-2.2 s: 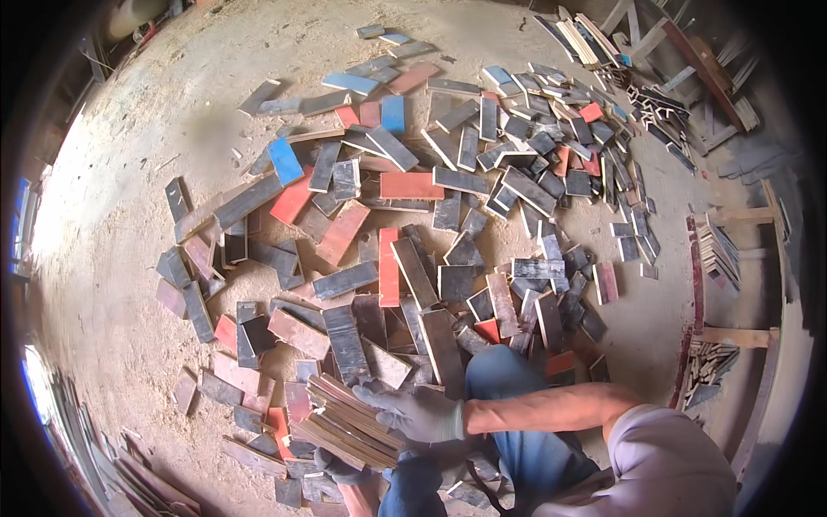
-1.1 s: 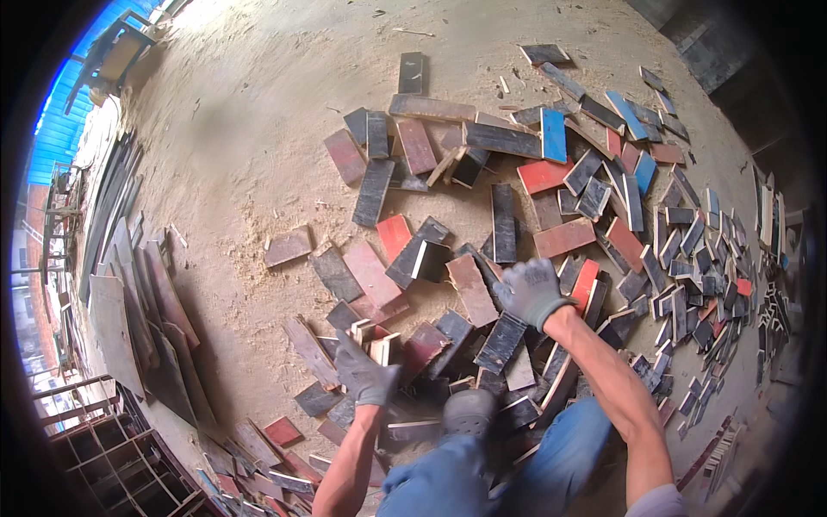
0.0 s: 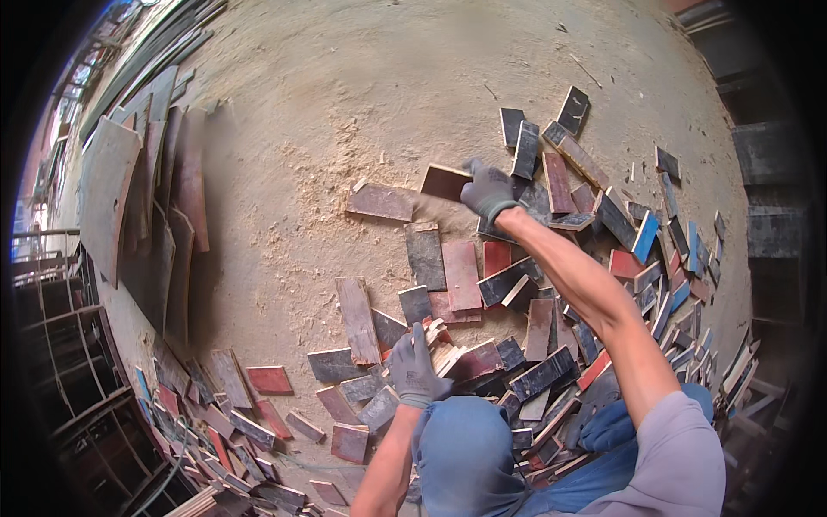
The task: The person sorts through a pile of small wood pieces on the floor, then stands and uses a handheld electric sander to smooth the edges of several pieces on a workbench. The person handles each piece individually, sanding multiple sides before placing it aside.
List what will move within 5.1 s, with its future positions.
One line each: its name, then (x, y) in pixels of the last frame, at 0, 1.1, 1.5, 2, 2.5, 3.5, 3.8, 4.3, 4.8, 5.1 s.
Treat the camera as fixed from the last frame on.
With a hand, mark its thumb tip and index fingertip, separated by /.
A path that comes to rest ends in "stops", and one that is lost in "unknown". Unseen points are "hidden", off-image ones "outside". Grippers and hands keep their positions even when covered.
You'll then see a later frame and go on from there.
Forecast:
stack of brown and black plywood pieces: (438, 348) (472, 349) (479, 340) (466, 341) (472, 343) (467, 338) (458, 343) (503, 338) (634, 304) (653, 351)
brown plywood piece: (382, 202) (579, 193) (584, 154) hidden hidden hidden hidden hidden hidden hidden
dark maroon plywood piece: (447, 184) (588, 200) (585, 166) (548, 150) (599, 197) (548, 146) (613, 275) (676, 263) (691, 299) (665, 350)
black plywood piece with white marks: (574, 110) (574, 110) (574, 110) (574, 110) (574, 110) (541, 126) (612, 249) hidden hidden hidden
left hand: (448, 368)/(417, 322) (444, 358)/(414, 319) (449, 350)/(416, 313) (445, 359)/(409, 318) (448, 356)/(414, 316) (438, 358)/(404, 318) (420, 354)/(392, 314) (440, 336)/(431, 289) (588, 272)/(583, 277) (608, 327)/(616, 315)
right hand: (466, 184)/(465, 166) (603, 209)/(603, 202) (584, 167)/(587, 159) (545, 142)/(558, 142) (612, 196)/(602, 194) (542, 150)/(552, 140) (621, 291)/(627, 265) (676, 252)/(682, 238) (695, 303)/(689, 289) (674, 350)/(664, 325)

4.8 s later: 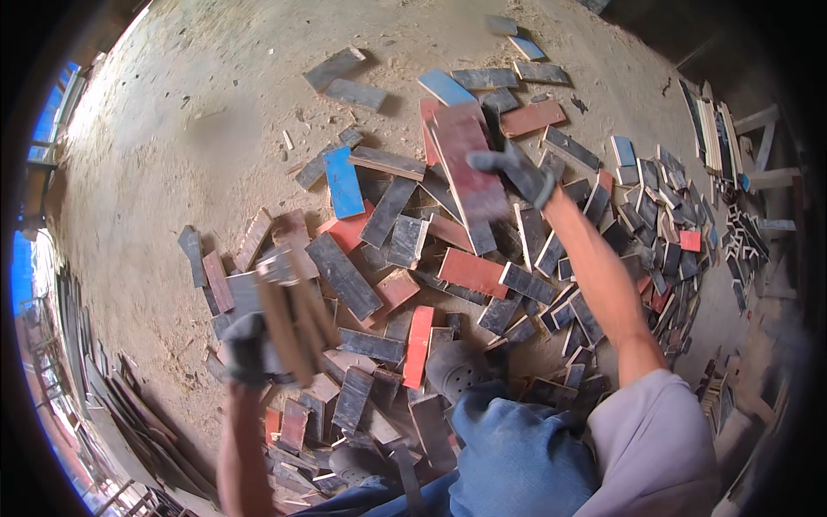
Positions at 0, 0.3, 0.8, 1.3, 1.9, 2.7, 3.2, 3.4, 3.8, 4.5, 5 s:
stack of brown and black plywood pieces: (295, 317) (386, 331) (292, 362) hidden hidden hidden hidden hidden hidden hidden hidden
dark maroon plywood piece: (469, 165) (445, 290) (319, 283) hidden hidden hidden hidden hidden hidden hidden hidden
left hand: (249, 326)/(253, 332) (331, 339)/(348, 309) (276, 362)/(297, 330) outside unknown
right hand: (469, 167)/(462, 155) (446, 287)/(426, 255) (311, 341)/(334, 273) unknown

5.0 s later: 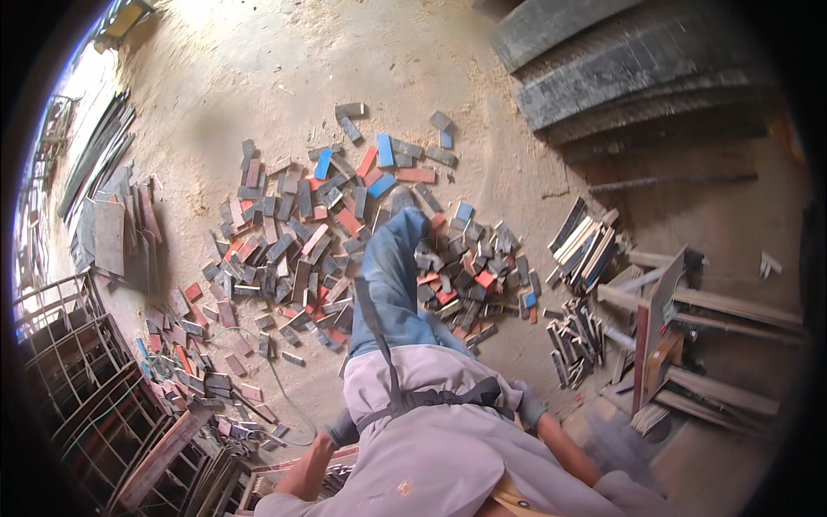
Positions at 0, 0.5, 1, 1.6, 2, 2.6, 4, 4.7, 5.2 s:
small stack of dark plywood pieces: hidden hidden (345, 117) (345, 117) (338, 109) (422, 125) (442, 145) (440, 182) (459, 229)
gray plywood piece: (441, 155) (441, 155) (441, 155) (441, 155) (434, 155) (458, 211) (455, 211) (455, 211) hidden
worn black plywood piece: (350, 129) (350, 129) (350, 129) (350, 129) (350, 129) (350, 129) (350, 129) (348, 123) (371, 145)
left hand: (376, 426)/(381, 414) (505, 328)/(504, 318) (562, 125)/(561, 128) (545, 137)/(545, 136) (445, 152)/(438, 167) (460, 205)/(457, 217) (439, 141)/(437, 145) (428, 174)/(440, 185) (456, 215)/(468, 222)
right hand: (502, 382)/(496, 387) (540, 170)/(543, 165) (533, 8)/(541, 12) (394, 47)/(393, 42) (329, 112)/(326, 110) (418, 119)/(418, 126) (402, 144)/(395, 154) (350, 121)/(344, 133) (353, 139)/(350, 144)

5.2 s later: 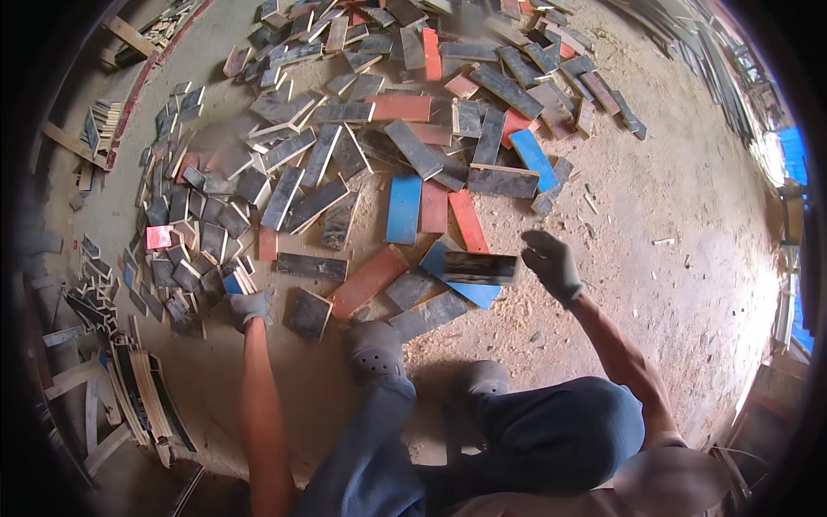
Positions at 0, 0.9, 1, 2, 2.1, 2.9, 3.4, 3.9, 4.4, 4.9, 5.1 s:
small stack of dark plywood pieces: (240, 283) (305, 279) (311, 276) (303, 303) (305, 299) (340, 285) (342, 288) (349, 291) (343, 285) (333, 283) (324, 287)
blue plywood piece: (403, 208) (366, 243) (368, 247) (313, 291) (314, 291) (319, 295) (321, 294) (326, 294) (321, 292) (310, 293) (301, 301)
red plywood piece: (402, 107) (402, 107) (402, 107) (402, 107) (382, 109) (353, 272) (359, 275) hidden hidden hidden hidden
dark brown plywood piece: (503, 181) (503, 181) (503, 181) (503, 181) (503, 181) (486, 188) (447, 207) (385, 281) (382, 272) (369, 271) (358, 278)
blue plywood piece: (532, 159) (532, 159) (532, 159) (532, 159) (532, 159) (532, 159) (532, 159) (532, 159) (441, 203) (434, 188) (434, 188)
narrow black plywood piece: (488, 137) (488, 137) (488, 137) (488, 137) (488, 137) (488, 137) (488, 137) (488, 137) (488, 137) (482, 136) (438, 138)
left hand: (255, 296)/(234, 304) (305, 303)/(313, 272) (310, 306)/(320, 285) (302, 302)/(308, 278) (307, 298)/(314, 267) (299, 308)/(312, 275) (296, 292)/(323, 265) (311, 292)/(339, 269) (303, 294)/(328, 261) (283, 282)/(318, 251) (284, 296)/(309, 266)
right hand: (519, 250)/(514, 236) (379, 250)/(374, 235) (375, 256)/(372, 242) (389, 147)/(391, 115) (395, 138)/(401, 109) (482, 202)/(488, 183) (459, 221)/(456, 224) (479, 190)/(506, 162) (452, 212)/(440, 218) (471, 152)/(481, 130) (452, 145)/(447, 133)

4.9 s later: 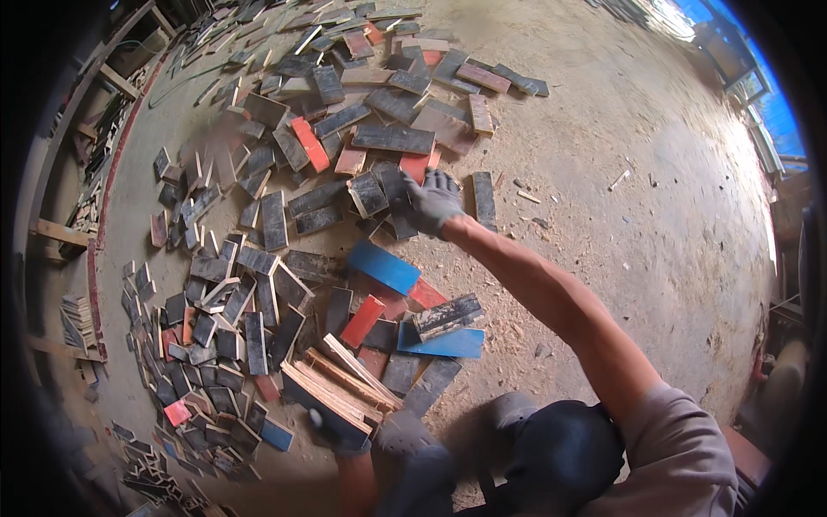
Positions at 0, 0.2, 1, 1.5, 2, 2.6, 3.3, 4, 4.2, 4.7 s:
small stack of dark plywood pieces: (340, 388) (334, 395) (329, 414) (334, 398) (297, 388) hidden hidden hidden hidden hidden
blue plywood piece: (323, 408) (320, 417) (315, 435) (318, 419) (286, 420) hidden hidden hidden hidden hidden
dark brown plywood piece: (362, 368) (356, 378) (345, 397) (352, 383) hidden hidden hidden hidden hidden hidden
blue plywood piece: (384, 268) (384, 268) (384, 268) (380, 262) (304, 346) hidden hidden hidden hidden hidden
narrow black plywood piece: (394, 200) (358, 224) (369, 234) (369, 234) (369, 234) (369, 234) hidden hidden hidden hidden
long black plywood piece: (393, 138) (393, 138) (360, 165) (378, 172) (378, 172) (378, 172) hidden hidden hidden hidden
long red plywood piece: (417, 164) (417, 164) (371, 194) (383, 190) (383, 190) (383, 190) hidden hidden hidden hidden
left hand: (297, 408)/(312, 371) (303, 419)/(312, 383) (321, 431)/(317, 406) (300, 429)/(312, 389) (270, 426)/(286, 376) unknown
right hand: (395, 215)/(396, 188) (376, 217)/(367, 207) (396, 189)/(381, 182) (386, 299)/(386, 265) (344, 390)/(329, 367) unknown

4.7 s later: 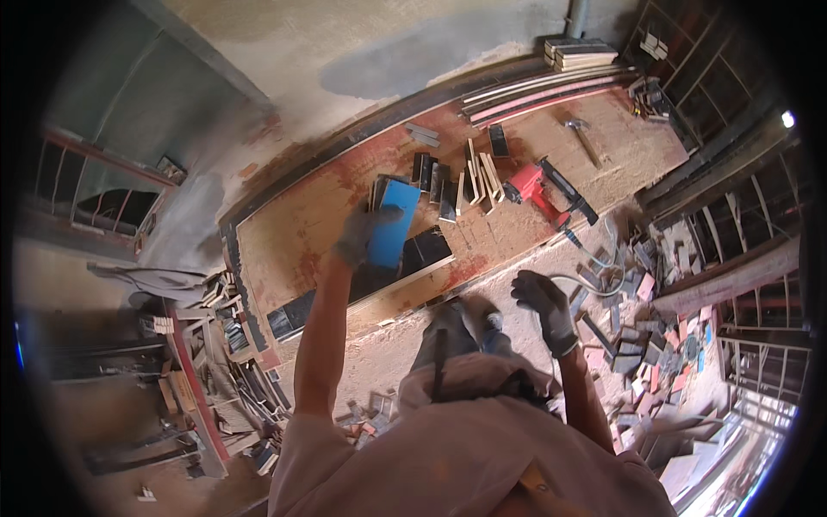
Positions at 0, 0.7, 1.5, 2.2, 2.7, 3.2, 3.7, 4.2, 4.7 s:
small stack of dark plywood pieces: (381, 217) (411, 232) (398, 220) stops
blue plywood piece: (393, 222) (412, 240) (382, 225) (424, 255) stops
red pneumatic nail gun: (540, 190) (540, 190) (526, 183) (559, 312) (548, 353) (521, 335) (487, 288) (477, 281) (477, 285)
left hand: (395, 217)/(392, 206) (421, 237)/(419, 218) (386, 242)/(371, 213) (425, 271)/(407, 240) (418, 274)/(406, 240) (420, 275)/(406, 240) (420, 275)/(407, 240) (424, 273)/(408, 243) (424, 270)/(408, 244)
right hand: (532, 287)/(521, 277) (555, 359)/(557, 356) (525, 213)/(541, 183) (549, 349)/(552, 341) (533, 396)/(541, 379) (520, 365)/(523, 348) (488, 325)/(484, 301) (481, 318)/(476, 296) (481, 320)/(475, 298)

